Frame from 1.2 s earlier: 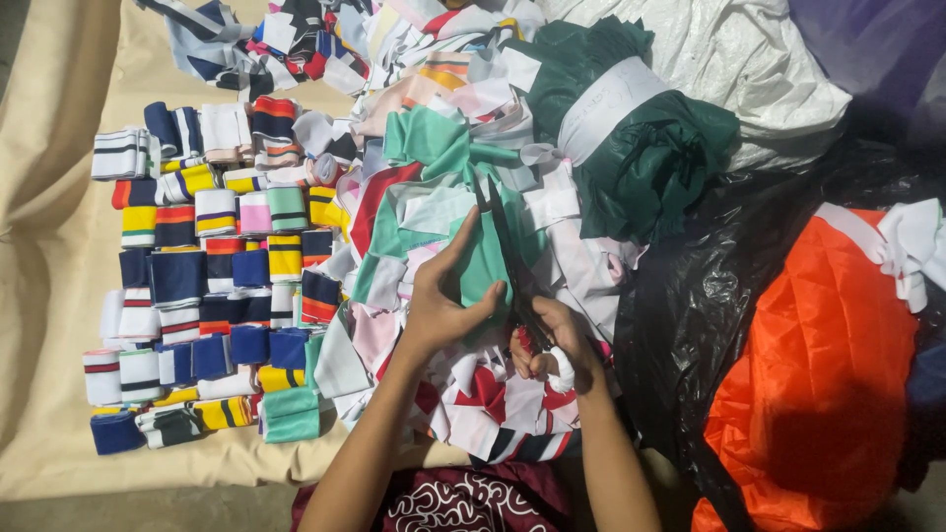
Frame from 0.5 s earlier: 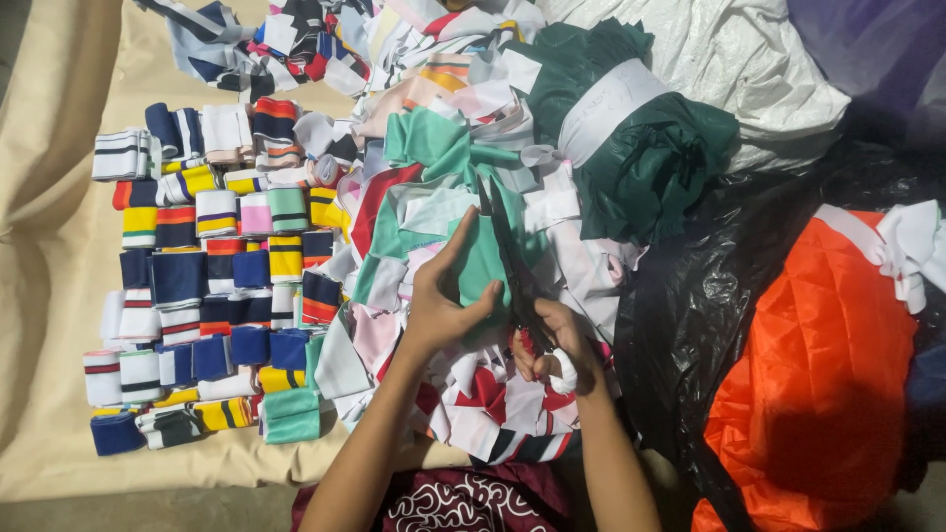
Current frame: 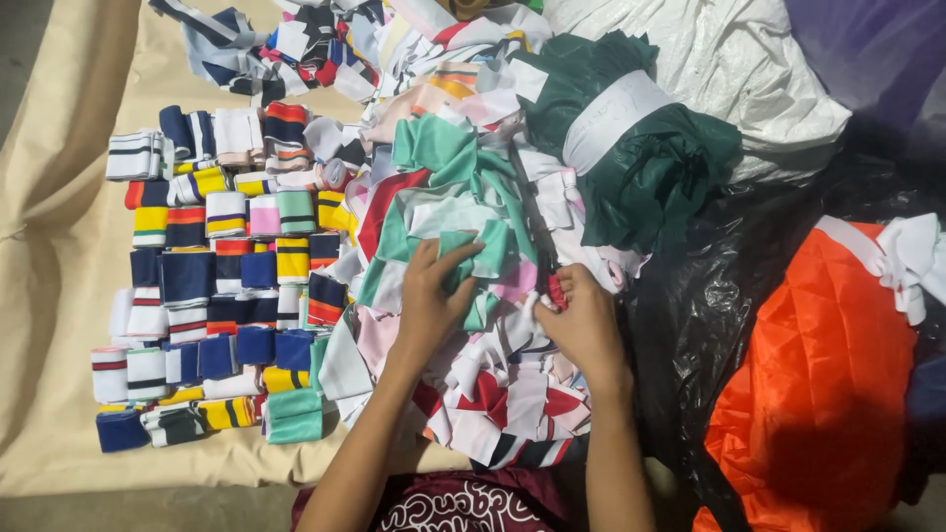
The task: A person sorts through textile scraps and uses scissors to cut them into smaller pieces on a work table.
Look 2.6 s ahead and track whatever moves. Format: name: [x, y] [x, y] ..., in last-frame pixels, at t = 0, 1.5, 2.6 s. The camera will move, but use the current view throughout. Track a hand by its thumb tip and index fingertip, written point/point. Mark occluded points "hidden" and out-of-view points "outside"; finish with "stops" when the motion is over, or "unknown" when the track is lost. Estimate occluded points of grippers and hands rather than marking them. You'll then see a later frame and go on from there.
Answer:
mint green fabric scrap: [470, 259] [462, 302] [453, 292]
left hand: [471, 279]/[479, 247] [444, 283]/[449, 262] [464, 316]/[465, 268]
right hand: [537, 304]/[558, 280] [472, 326]/[461, 296] [486, 293]/[479, 259]

